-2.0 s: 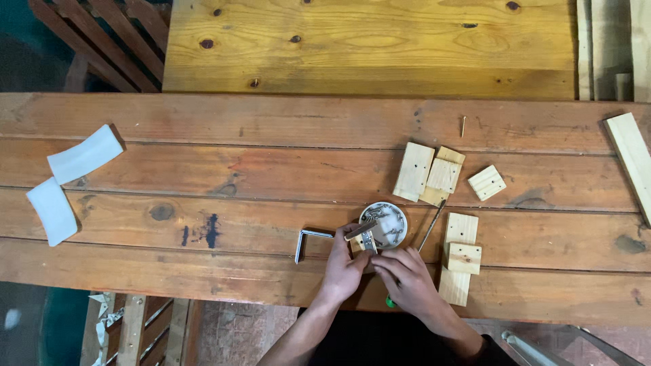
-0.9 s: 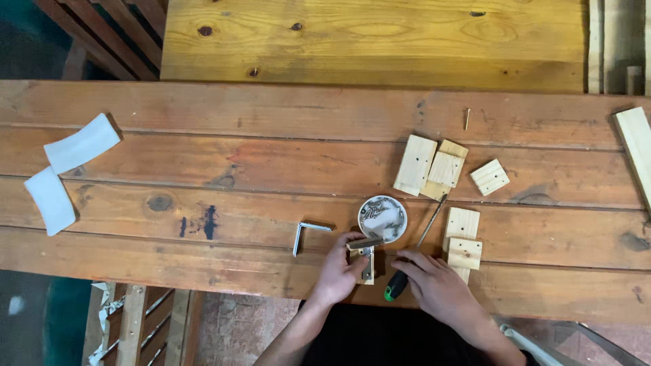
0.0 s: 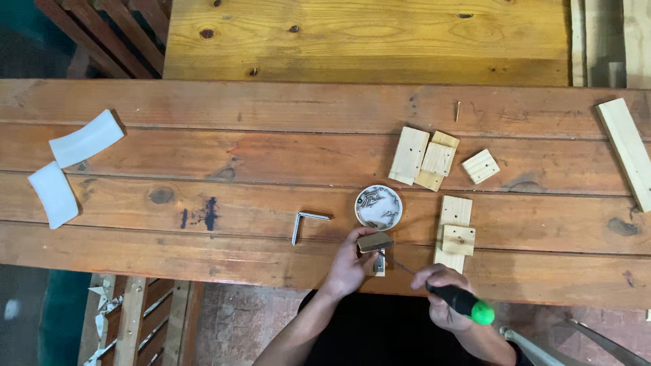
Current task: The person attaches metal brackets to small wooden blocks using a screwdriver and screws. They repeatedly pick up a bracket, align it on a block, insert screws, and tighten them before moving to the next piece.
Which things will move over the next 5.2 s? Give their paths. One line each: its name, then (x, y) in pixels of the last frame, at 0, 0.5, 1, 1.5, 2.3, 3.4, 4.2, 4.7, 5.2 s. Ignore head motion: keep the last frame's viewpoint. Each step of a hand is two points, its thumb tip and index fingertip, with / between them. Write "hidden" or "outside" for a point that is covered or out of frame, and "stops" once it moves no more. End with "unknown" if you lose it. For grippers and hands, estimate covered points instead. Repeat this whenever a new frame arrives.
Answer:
screwdriver with black and green handle: (444, 291) (442, 284) (426, 291) (427, 292) (417, 283) (433, 288) (417, 280) (444, 279) (409, 245)
right hand: (433, 294)/(429, 281) (433, 286)/(431, 275) (403, 290)/(416, 278) (405, 299)/(398, 273) (399, 294)/(406, 273) (403, 293)/(420, 276) (392, 293)/(413, 272) (432, 304)/(427, 268) (407, 258)/(392, 250)

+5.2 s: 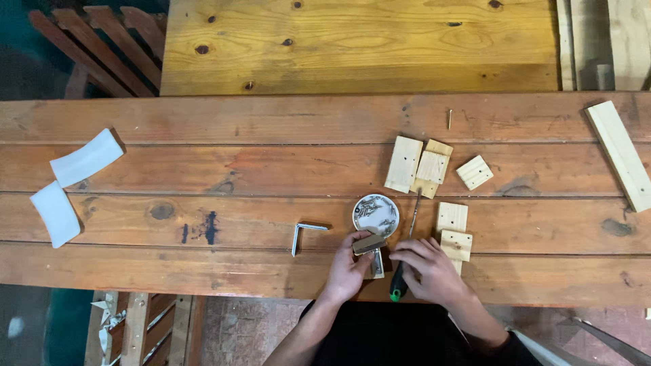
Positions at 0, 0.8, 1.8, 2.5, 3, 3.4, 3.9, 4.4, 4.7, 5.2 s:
screwdriver with black and green handle: (406, 254) (401, 239) (401, 239) (401, 239) (401, 239) (401, 239) (401, 239) (401, 239) (401, 239) (402, 249)
small wooden block with two holes: (373, 267) (371, 267) (357, 269) (359, 272) (361, 269) (347, 240) (340, 195) (334, 180) stops
larger rectangular wooden block: (368, 244) (367, 240) (354, 239) (368, 234) (374, 239) (389, 229) (391, 217) (391, 216) (378, 220) (363, 235)
metal L-bracket: (377, 262) (375, 260) (362, 260) (372, 263) (372, 264) (379, 254) (379, 239) (379, 250) (380, 253) (370, 262)
left hand: (372, 253)/(369, 235) (371, 252)/(368, 235) (360, 257)/(360, 238) (364, 251)/(372, 247) (364, 252)/(365, 233) (346, 235)/(345, 217) (342, 192)/(337, 179) (351, 203)/(347, 189) (369, 241)/(365, 234) (372, 257)/(365, 247)
right hand: (407, 265)/(391, 258) (377, 258)/(374, 252) (377, 243)/(382, 241) (375, 256)/(376, 229) (372, 257)/(368, 241) (379, 250)/(382, 233) (380, 233)/(378, 225) (381, 241)/(386, 224) (379, 247)/(388, 244) (407, 271)/(389, 261)

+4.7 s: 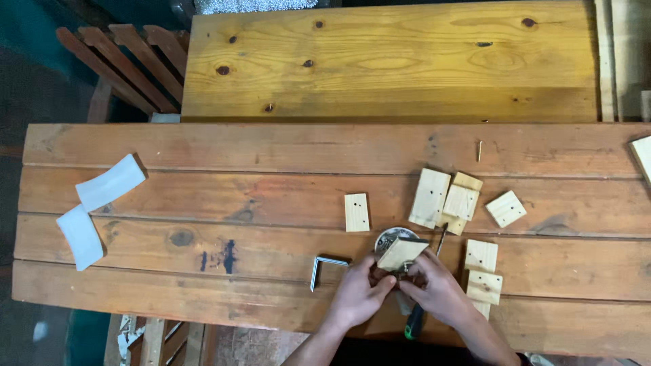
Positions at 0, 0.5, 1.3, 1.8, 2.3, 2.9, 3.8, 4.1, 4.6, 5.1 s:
screwdriver with black and green handle: (423, 300) (429, 295) outside outside outside outside outside outside outside (433, 312)
larger rectangular wooden block: (401, 254) (385, 269) (391, 269) (391, 268) (390, 268) (388, 269) (388, 267) (388, 267) (387, 267) (395, 277)
metal L-bracket: (403, 290) (392, 299) (394, 301) (394, 300) (394, 300) (392, 300) (391, 300) (391, 301) (392, 302) (397, 321)
left hand: (392, 278)/(387, 270) (395, 293)/(386, 281) (397, 288)/(391, 276) (397, 288)/(392, 275) (396, 288)/(391, 276) (395, 288)/(389, 280) (394, 286)/(391, 278) (394, 286)/(390, 278) (394, 286)/(389, 276) (405, 302)/(398, 292)
right hand: (401, 282)/(410, 280) (431, 309)/(411, 297) outside/(470, 360) outside/(453, 352) outside/(441, 349) outside/(430, 357) outside/(438, 339) outside/(437, 334) (452, 343)/(451, 336) (401, 306)/(417, 303)

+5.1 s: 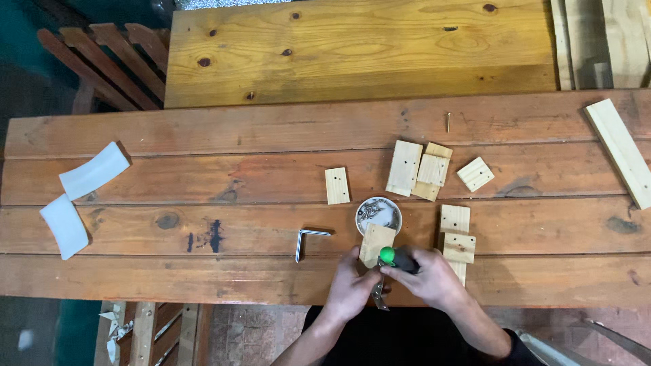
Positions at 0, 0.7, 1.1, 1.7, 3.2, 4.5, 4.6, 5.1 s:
screwdriver with black and green handle: (409, 264) (410, 236) (457, 241) (447, 287) (422, 305) (433, 316) (432, 319) (433, 299)
larger rectangular wooden block: (376, 244) (359, 240) (353, 236) (362, 228) stops
metal L-bracket: (379, 285) (365, 272) (363, 267) (374, 255) (376, 256) (380, 259) (382, 260) (377, 258)
left hand: (386, 266)/(380, 258) (370, 256)/(368, 247) (359, 250)/(354, 238) (371, 247)/(367, 228) (373, 247)/(367, 232) (378, 249)/(374, 232) (380, 252)/(377, 235) (377, 249)/(372, 231)
right hand: (383, 272)/(398, 269) (389, 240)/(400, 249) (441, 234)/(426, 231) (440, 294)/(430, 284) (416, 309)/(403, 297) (423, 336)/(407, 305) (420, 337)/(406, 308) (427, 319)/(415, 296)

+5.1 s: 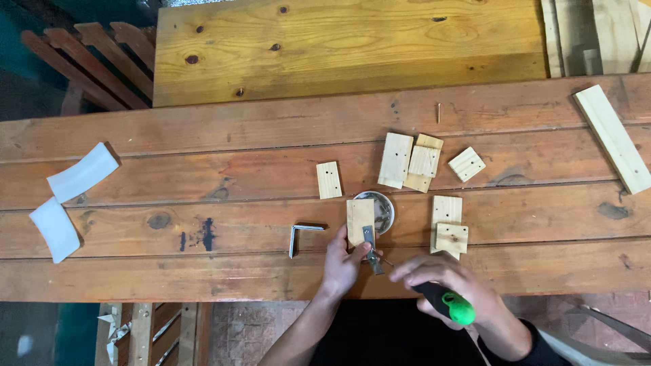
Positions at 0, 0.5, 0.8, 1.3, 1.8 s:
screwdriver with black and green handle: (425, 288) (418, 288) (412, 292) (431, 280) (407, 248)
right hand: (419, 307)/(408, 285) (404, 301)/(403, 283) (402, 309)/(411, 283) (422, 295)/(417, 274) (415, 259)/(394, 254)

